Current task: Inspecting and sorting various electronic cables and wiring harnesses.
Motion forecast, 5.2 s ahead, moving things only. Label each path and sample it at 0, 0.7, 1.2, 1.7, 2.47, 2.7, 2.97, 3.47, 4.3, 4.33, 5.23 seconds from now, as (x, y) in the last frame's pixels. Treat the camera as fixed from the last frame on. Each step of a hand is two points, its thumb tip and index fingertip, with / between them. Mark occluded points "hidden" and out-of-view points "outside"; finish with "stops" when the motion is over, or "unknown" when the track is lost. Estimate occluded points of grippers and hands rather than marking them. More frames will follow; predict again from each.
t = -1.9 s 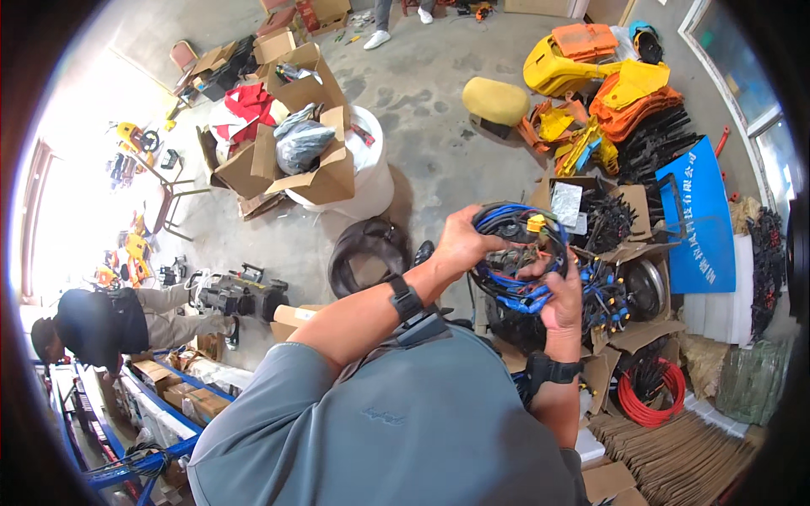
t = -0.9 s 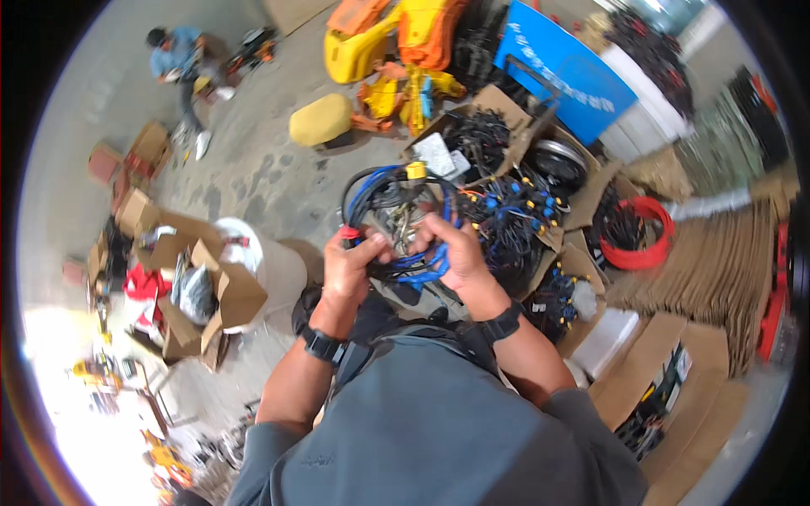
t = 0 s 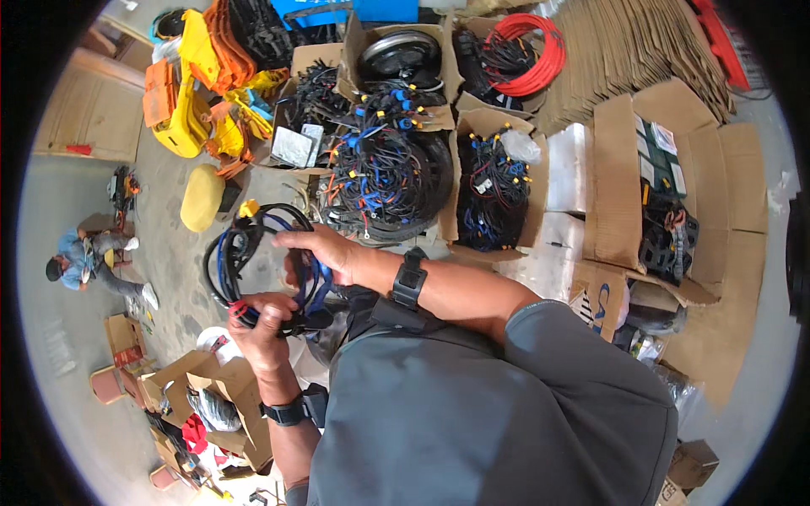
coiled black and blue wiring harness: (266, 268) (283, 297) (228, 366) (186, 439) (205, 405) (192, 403) (199, 413) stops
short black cable with round blue connector: hidden hidden hidden hidden hidden hidden hidden hidden (383, 163) (382, 162) (401, 219)
left hand: (275, 306)/(272, 314) (271, 302)/(269, 308) (229, 374)/(230, 377) (202, 432)/(199, 438) (214, 400)/(211, 405) (189, 397)/(185, 400) (222, 343)/(219, 337) (279, 325)/(276, 321) (309, 395)/(310, 394) (308, 394)/(309, 393) (374, 228)/(374, 218)
right hand: (279, 237)/(281, 250) (452, 240)/(452, 246) (425, 225)/(423, 224) (380, 224)/(379, 223) (339, 228)/(341, 226) (341, 244)/(348, 244) (346, 259)/(353, 258) (425, 254)/(429, 250) (390, 179)/(392, 174) (392, 170)/(394, 166) (460, 196)/(437, 173)

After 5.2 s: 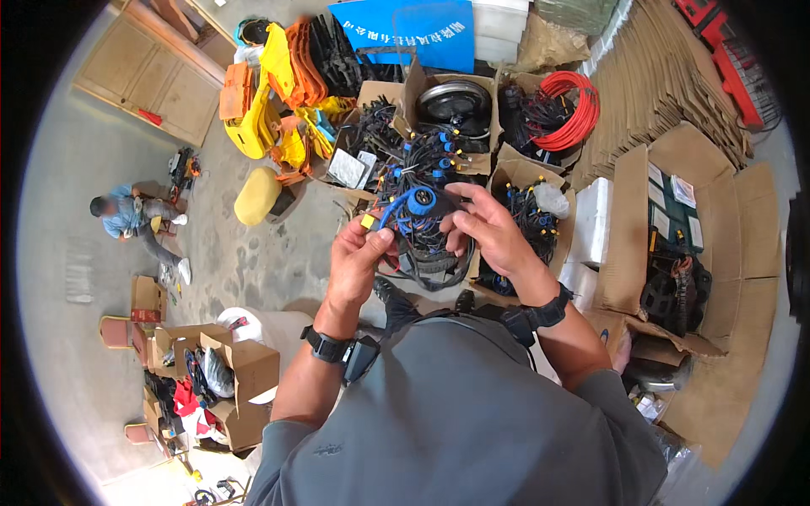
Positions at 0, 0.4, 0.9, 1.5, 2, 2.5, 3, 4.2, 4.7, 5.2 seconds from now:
short black cable with round blue connector: (408, 228) (385, 240) (379, 207) (388, 214) (381, 243) (394, 254) (385, 223) (295, 228) (288, 261) (296, 268)
left hand: (384, 229)/(388, 224) (359, 240)/(364, 230) (352, 244)/(350, 237) (388, 234)/(387, 234) (366, 225)/(374, 227) (376, 240)/(369, 234) (367, 243)/(356, 235) (290, 246)/(294, 249) (285, 246)/(301, 253) (259, 246)/(274, 260)
right hand: (457, 215)/(445, 198) (408, 233)/(407, 214) (418, 186)/(408, 163) (409, 202)/(393, 185) (410, 241)/(391, 227) (397, 223)/(384, 228) (414, 201)/(403, 187) (289, 214)/(283, 191) (266, 247)/(266, 228) (308, 228)/(306, 228)

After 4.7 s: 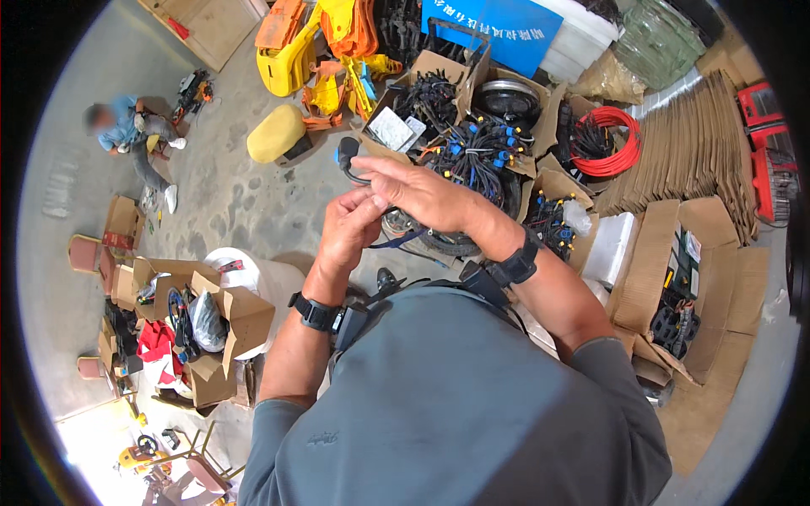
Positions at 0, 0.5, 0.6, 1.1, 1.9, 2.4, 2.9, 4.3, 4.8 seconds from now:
short black cable with round blue connector: (380, 209) (379, 218) (371, 217) (368, 227) (368, 214) (378, 215) (376, 217) (370, 215) (366, 206)
left hand: (377, 191)/(389, 204) (337, 182)/(350, 203) (324, 186)/(341, 206) (317, 198)/(320, 214) (322, 199)/(329, 202) (332, 200)/(339, 206) (328, 200)/(333, 198) (335, 200)/(337, 199) (320, 195)/(324, 195)
right hand: (377, 185)/(359, 164) (417, 178)/(399, 178) (416, 201)/(401, 195) (404, 229)/(384, 204) (425, 203)/(419, 155) (412, 211)/(402, 162) (408, 214)/(394, 178) (417, 204)/(407, 191) (410, 220)/(403, 211)

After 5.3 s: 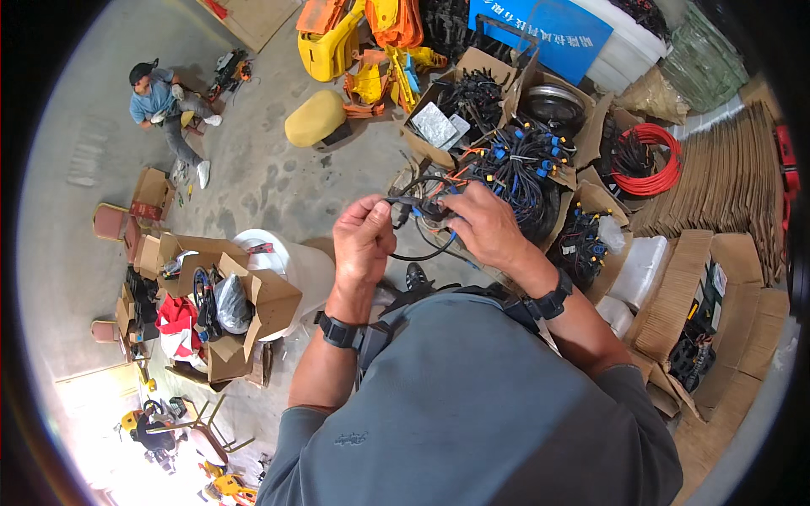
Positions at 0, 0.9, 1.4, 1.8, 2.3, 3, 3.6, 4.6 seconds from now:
short black cable with round blue connector: (420, 219) (429, 232) (425, 217) (451, 229) (424, 216) (411, 235) (413, 237) (346, 155)
left hand: (380, 202)/(386, 204) (375, 221)/(388, 220) (387, 223)/(394, 215) (435, 234)/(423, 202) (417, 224)/(417, 209) (398, 232)/(396, 234) (406, 224)/(409, 230) (291, 163)/(313, 152)
right hand: (458, 223)/(449, 209) (474, 196)/(458, 188) (481, 187)/(468, 179) (464, 196)/(449, 192) (449, 224)/(436, 207) (434, 249)/(429, 224) (428, 232)/(413, 209) (442, 160)/(432, 181)

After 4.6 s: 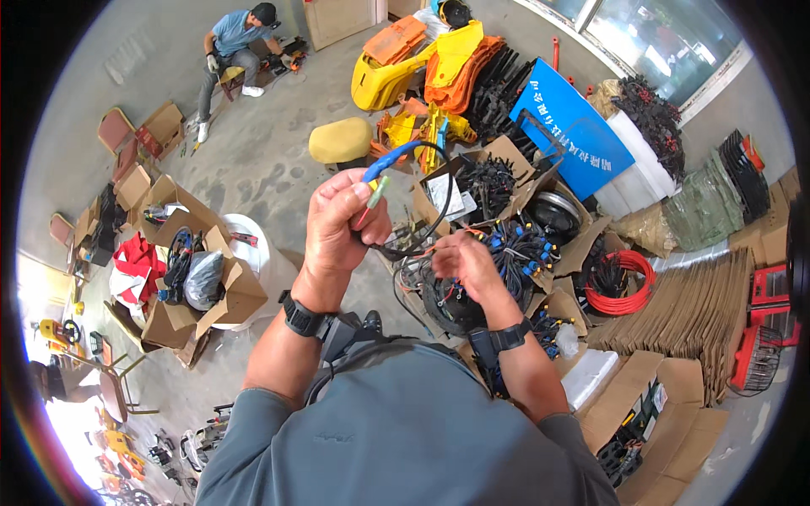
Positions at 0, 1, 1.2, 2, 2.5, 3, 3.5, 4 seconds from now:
short black cable with round blue connector: (409, 202) (376, 211) (371, 215) (458, 268) (486, 300) (465, 307) (470, 317) (475, 321)
left hand: (360, 186)/(380, 185) (346, 174)/(361, 185) (342, 173)/(357, 185) (423, 231)/(428, 236) (478, 290)/(476, 288) (440, 273)/(447, 276) (443, 296)/(444, 297) (465, 315)/(458, 310)
right hand: (459, 233)/(441, 247) (400, 217)/(395, 209) (393, 231)/(388, 220) (503, 263)/(501, 262) (512, 286)/(505, 270) (482, 313)/(462, 293) (493, 317)/(478, 293) (516, 306)/(491, 296)

